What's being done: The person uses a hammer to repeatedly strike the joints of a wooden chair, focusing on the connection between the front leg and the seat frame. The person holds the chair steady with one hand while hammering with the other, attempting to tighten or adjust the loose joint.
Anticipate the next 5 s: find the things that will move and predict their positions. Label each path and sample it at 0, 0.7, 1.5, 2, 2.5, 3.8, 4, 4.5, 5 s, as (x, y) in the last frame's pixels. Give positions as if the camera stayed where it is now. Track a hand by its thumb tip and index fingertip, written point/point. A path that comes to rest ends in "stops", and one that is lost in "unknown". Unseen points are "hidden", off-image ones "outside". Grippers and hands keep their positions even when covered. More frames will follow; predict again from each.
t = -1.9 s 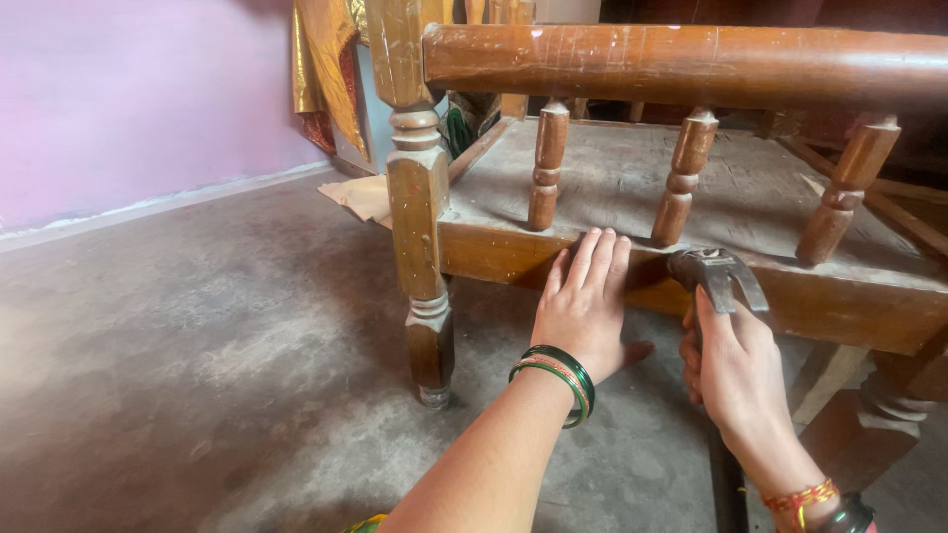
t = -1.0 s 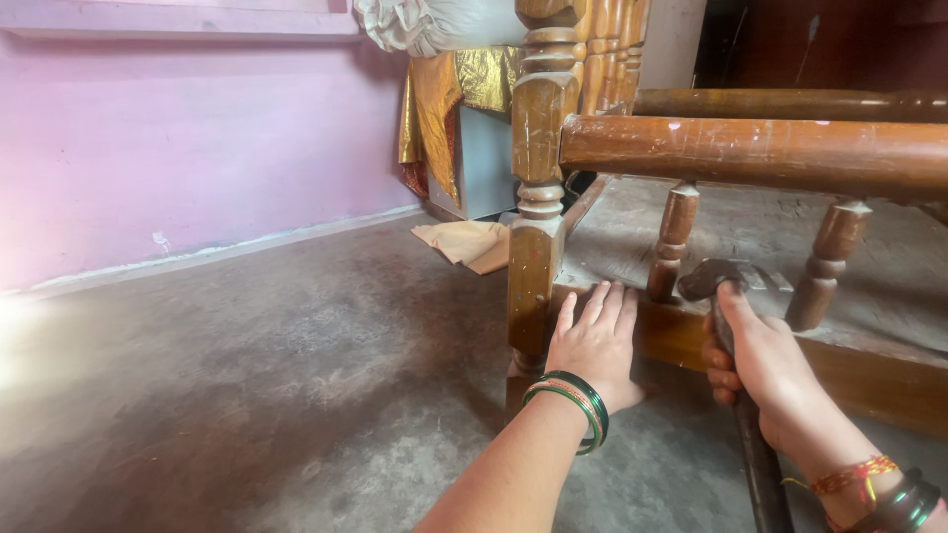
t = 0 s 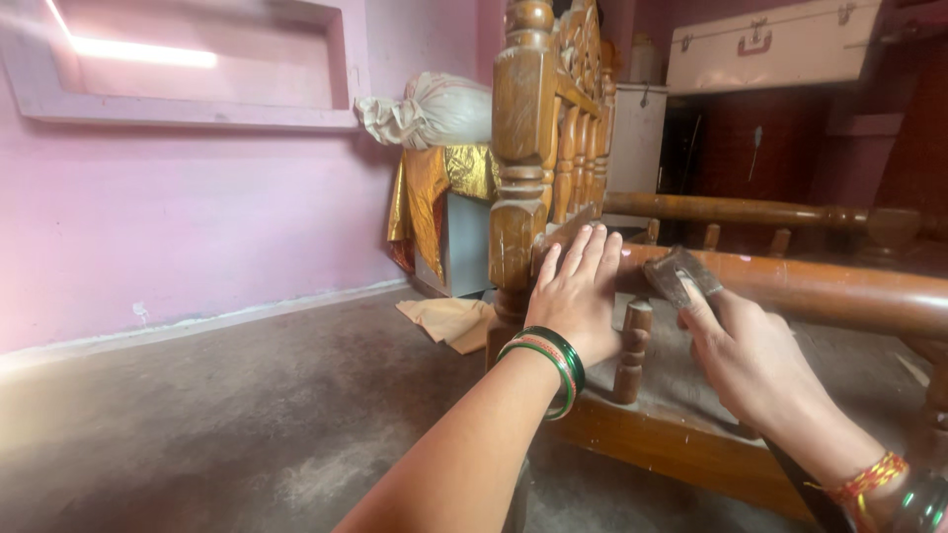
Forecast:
claw hammer with dark handle: (702, 303) (649, 366) (651, 368) (653, 371) (651, 371) (656, 363) (648, 370) (715, 393) (679, 431)
left hand: (643, 332)/(613, 229) (578, 340)/(607, 240) (599, 347)/(608, 237) (598, 344)/(605, 236) (585, 345)/(610, 237) (593, 342)/(608, 239) (595, 328)/(617, 229) (629, 372)/(601, 256) (605, 459)/(596, 369)
right hand: (685, 295)/(698, 329) (652, 376)/(671, 357) (655, 378)/(673, 358) (655, 380)/(677, 357) (656, 384)/(673, 357) (658, 374)/(681, 362) (651, 384)/(672, 367) (732, 361)/(698, 396) (697, 387)/(665, 420)

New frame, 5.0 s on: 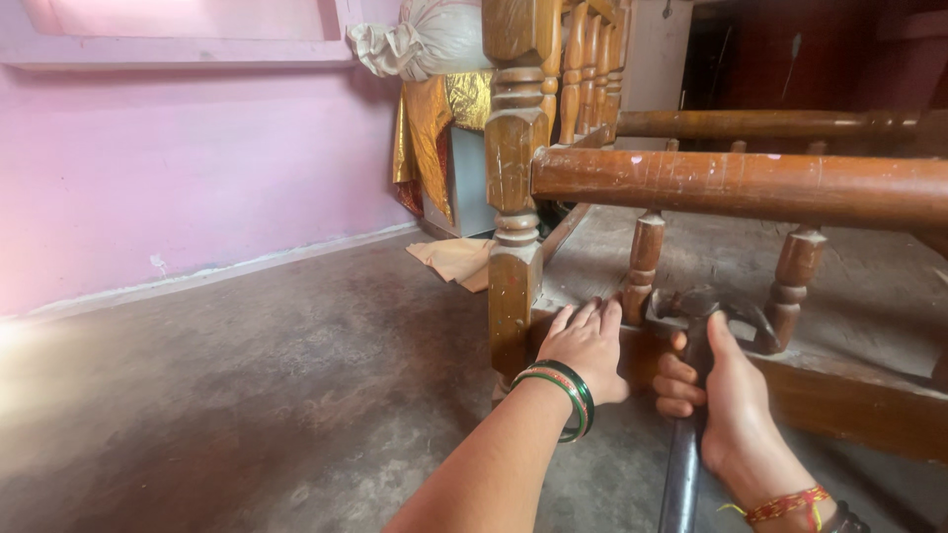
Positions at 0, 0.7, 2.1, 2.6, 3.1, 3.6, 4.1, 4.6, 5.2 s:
claw hammer with dark handle: (696, 355) (695, 371) (710, 359) (700, 331) (711, 319) (704, 321) (815, 226) outside outside
wooden chair: (711, 252) (711, 252) (711, 252) (711, 252) (711, 252) (711, 252) (711, 252) (783, 266) (826, 246)
left hand: (616, 385)/(609, 297) (613, 398)/(607, 309) (611, 399)/(605, 311) (652, 418)/(607, 306) (637, 384)/(615, 288) (650, 421)/(607, 309) (699, 301)/(685, 234) (867, 231)/(870, 140) outside
right hand: (718, 310)/(682, 344) (726, 324)/(686, 352) (745, 325)/(699, 348) (732, 286)/(689, 319) (758, 281)/(701, 307) (733, 277)/(689, 315) (771, 245)/(838, 197) outside outside

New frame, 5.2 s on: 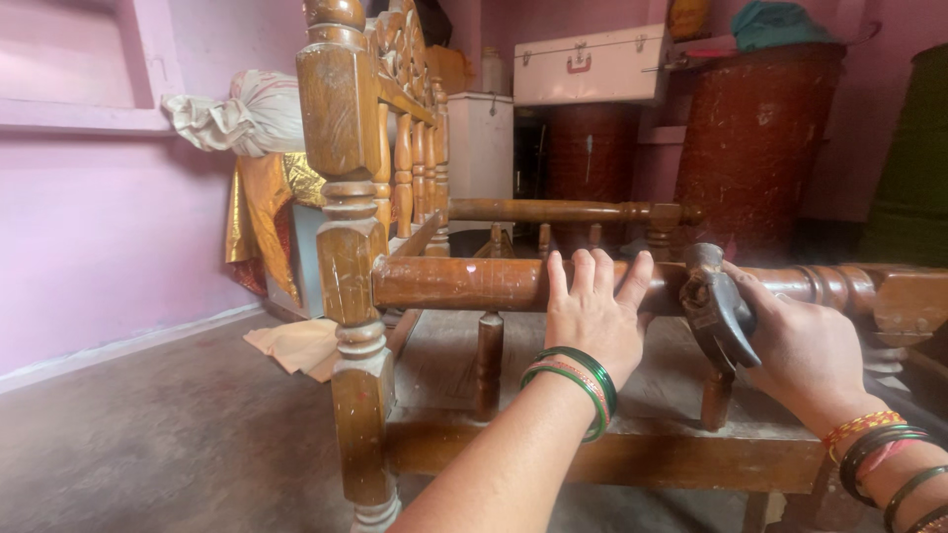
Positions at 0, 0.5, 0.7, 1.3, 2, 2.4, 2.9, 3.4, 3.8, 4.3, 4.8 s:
claw hammer with dark handle: (721, 311) (754, 295) (753, 297) (549, 306) (558, 307) (590, 308) (683, 305) (638, 309) (668, 309) (749, 290) (712, 330)
wooden chair: (555, 341) (560, 347) (559, 350) (494, 342) (484, 349) (497, 348) (565, 350) (563, 355) (579, 363) (579, 323) (528, 331)
left hand: (645, 314)/(643, 249) (661, 307)/(668, 246) (660, 312)/(669, 250) (476, 316)/(411, 244) (425, 270)/(372, 258) (432, 272)/(374, 265) (531, 297)/(442, 281) (554, 302)/(465, 229) (566, 283)/(481, 214) (637, 274)/(551, 204) (607, 319)/(546, 245)
right hand: (738, 334)/(725, 263) (758, 326)/(758, 270) (750, 322)/(753, 275) (553, 323)/(554, 279) (576, 329)/(560, 270) (611, 336)/(596, 275) (697, 324)/(687, 287) (636, 331)/(627, 300) (628, 309)/(640, 280) (711, 301)/(724, 294) (671, 330)/(700, 327)

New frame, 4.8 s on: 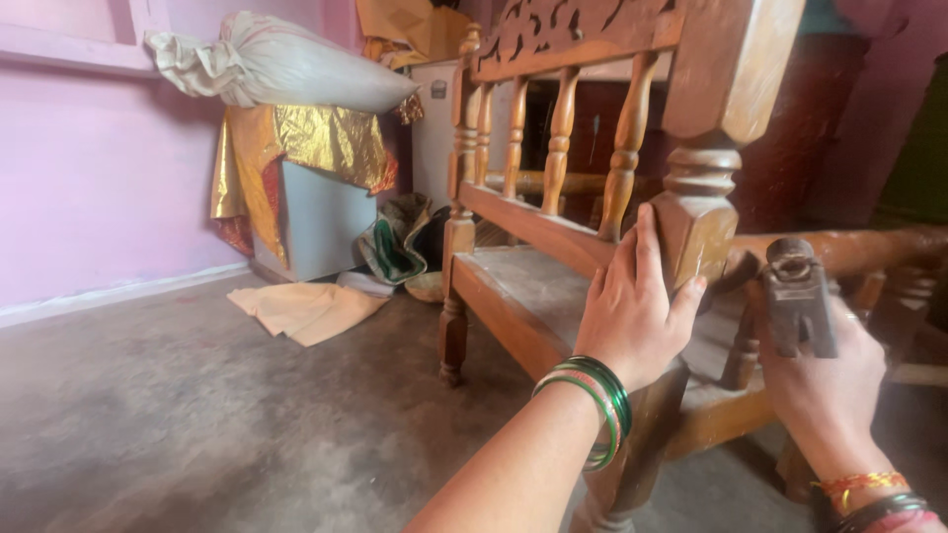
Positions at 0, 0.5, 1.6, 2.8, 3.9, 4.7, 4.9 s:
claw hammer with dark handle: (797, 299) (746, 503) outside (717, 436) (713, 372) (716, 365) (752, 366)
wooden chair: (607, 289) (622, 324) (618, 346) (640, 311) (643, 308) (636, 305) (640, 301)
left hand: (701, 281)/(639, 201) (655, 427)/(597, 333) (631, 474)/(587, 360) (653, 302)/(616, 311) (648, 356)/(638, 283) (679, 314)/(607, 260) (683, 314)/(603, 252)
right hand: (754, 297)/(780, 296) (748, 443)/(735, 452) (695, 507)/outside (759, 404)/(700, 418) (770, 324)/(708, 359) (755, 305)/(709, 357) (816, 317)/(747, 353)

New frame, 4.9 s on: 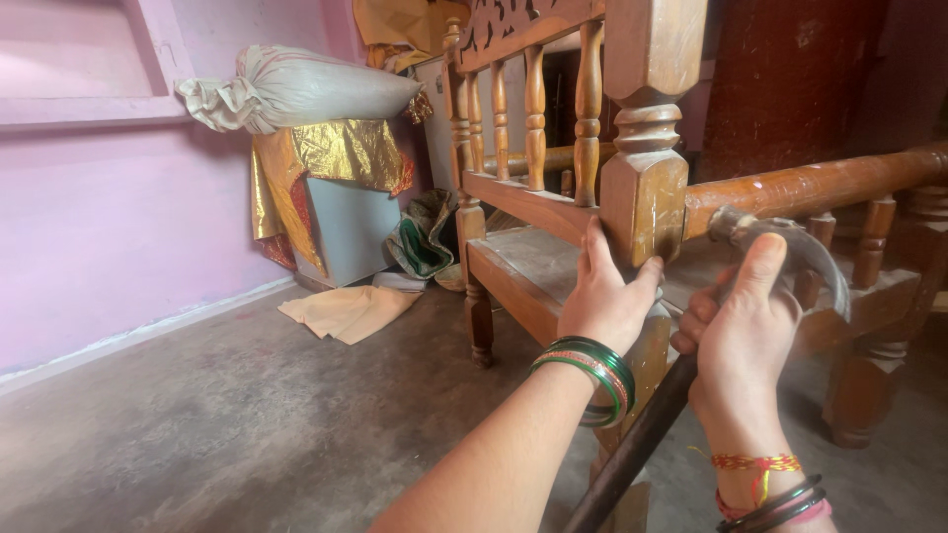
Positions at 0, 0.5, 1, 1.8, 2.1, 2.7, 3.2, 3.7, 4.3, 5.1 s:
claw hammer with dark handle: (726, 296) (710, 313) (709, 303) (719, 310) (716, 317) (707, 319) (697, 327) (718, 348) (711, 479) (687, 472)
wooden chair: (622, 252) (624, 256) (624, 251) (623, 257) (622, 259) (621, 257) (617, 256) (615, 252) (613, 291) (615, 296)
left hand: (661, 258)/(584, 211) (661, 274)/(590, 225) (666, 276)/(606, 279) (660, 277)/(609, 284) (657, 279)/(607, 286) (656, 280)/(607, 284) (651, 279)/(605, 283) (640, 305)/(595, 287) (639, 428)/(580, 351) (629, 429)/(587, 345)
right hand: (779, 240)/(722, 285) (727, 252)/(696, 302) (754, 243)/(709, 303) (759, 250)/(713, 306) (740, 248)/(706, 311) (728, 261)/(696, 317) (729, 268)/(695, 326) (747, 288)/(713, 342) (719, 437)/(701, 455) (732, 439)/(680, 446)

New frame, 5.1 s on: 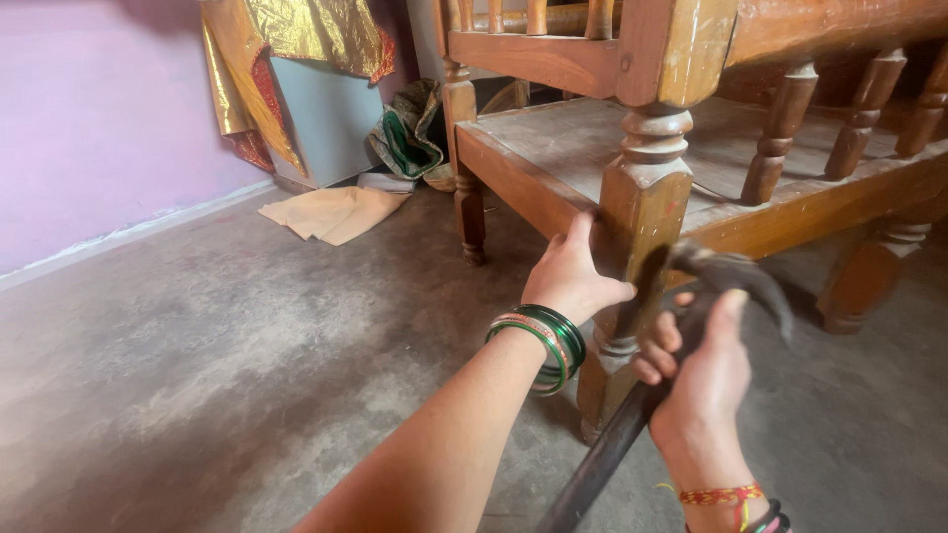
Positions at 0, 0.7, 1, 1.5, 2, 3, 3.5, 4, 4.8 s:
right hand: (745, 293)/(686, 304) (730, 284)/(681, 306) (729, 295)/(678, 315) (717, 297)/(668, 317) (736, 293)/(685, 314) (749, 297)/(694, 311) (707, 291)/(662, 317) (748, 301)/(693, 313) (744, 286)/(690, 306)

